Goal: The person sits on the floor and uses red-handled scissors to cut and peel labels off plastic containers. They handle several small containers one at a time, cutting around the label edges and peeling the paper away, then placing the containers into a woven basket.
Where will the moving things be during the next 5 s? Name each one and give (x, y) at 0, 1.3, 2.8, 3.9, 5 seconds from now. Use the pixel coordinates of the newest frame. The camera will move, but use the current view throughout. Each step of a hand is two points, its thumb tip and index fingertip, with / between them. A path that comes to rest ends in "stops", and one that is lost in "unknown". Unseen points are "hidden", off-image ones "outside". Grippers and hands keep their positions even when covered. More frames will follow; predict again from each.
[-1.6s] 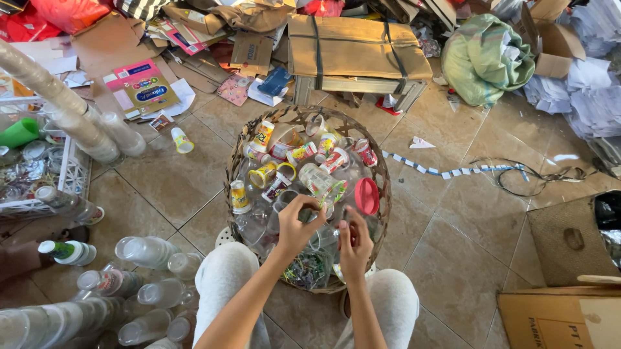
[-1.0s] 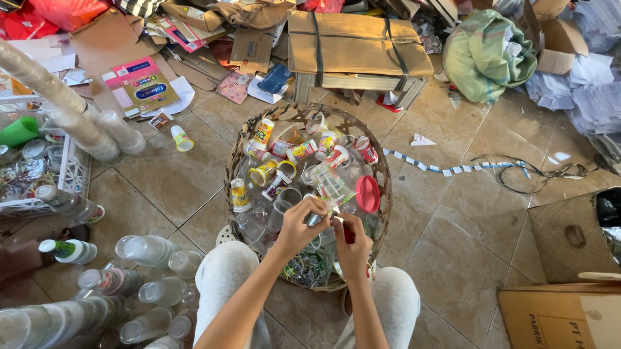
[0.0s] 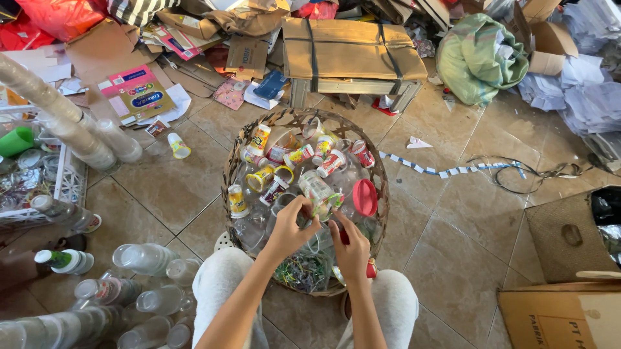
clear plastic cup with printed film lid: (320, 194) (316, 194) (320, 214) (317, 227) (295, 211)
red-handled cutter: (343, 235) (344, 231) (378, 274) hidden (373, 296)
left hand: (318, 214)/(311, 218) (312, 208)/(326, 191) (317, 232)/(323, 210) (309, 233)/(317, 214) (288, 214)/(290, 195)
right hand: (330, 224)/(334, 212) (332, 221)/(335, 212) (331, 241)/(330, 231) (355, 230)/(354, 230) (320, 277)/(321, 271)

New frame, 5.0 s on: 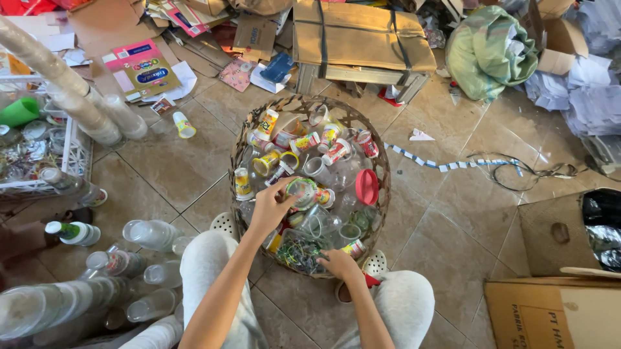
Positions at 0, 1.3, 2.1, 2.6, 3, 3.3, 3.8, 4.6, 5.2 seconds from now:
clear plastic cup with printed film lid: (301, 193) (330, 219) (328, 222) (316, 225) (310, 227) (305, 229) (299, 232) (283, 264) (294, 232)
red-handled cutter: (369, 279) (346, 246) (367, 259) (367, 259) (367, 257) (365, 253) (339, 246) (358, 237) (356, 277)
left hand: (294, 195)/(297, 177) (320, 215)/(330, 201) (319, 217)/(332, 211) (308, 223)/(321, 216) (303, 222)/(316, 214) (295, 225)/(308, 214) (291, 226)/(302, 217) (285, 252)/(297, 248) (288, 224)/(299, 216)
right hand: (319, 259)/(320, 253) (335, 235)/(345, 213) (327, 230)/(336, 208) (320, 236)/(328, 211) (320, 237)/(318, 230) (320, 237)/(317, 235) (317, 240)/(320, 238) (357, 218)/(351, 225) (307, 263)/(306, 260)

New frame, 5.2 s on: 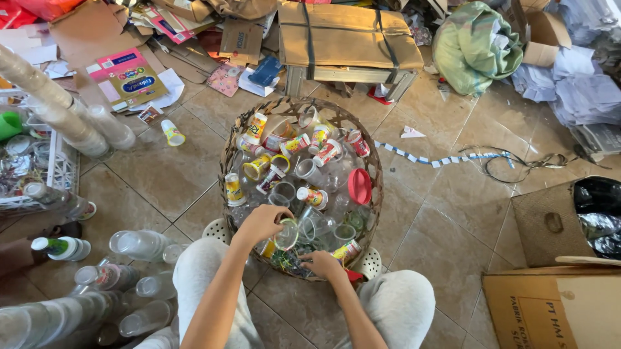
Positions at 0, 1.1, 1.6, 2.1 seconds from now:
clear plastic cup with printed film lid: (285, 234) (324, 206) (328, 213) (314, 210)
red-handled cutter: (351, 275) (334, 257) (339, 252) (327, 255)
left hand: (279, 226)/(290, 217) (313, 219)/(307, 221) (310, 211)/(307, 217) (328, 229)/(319, 193)
right hand: (302, 264)/(300, 261) (333, 214)/(327, 222) (337, 223)/(340, 221) (328, 227)/(332, 216)

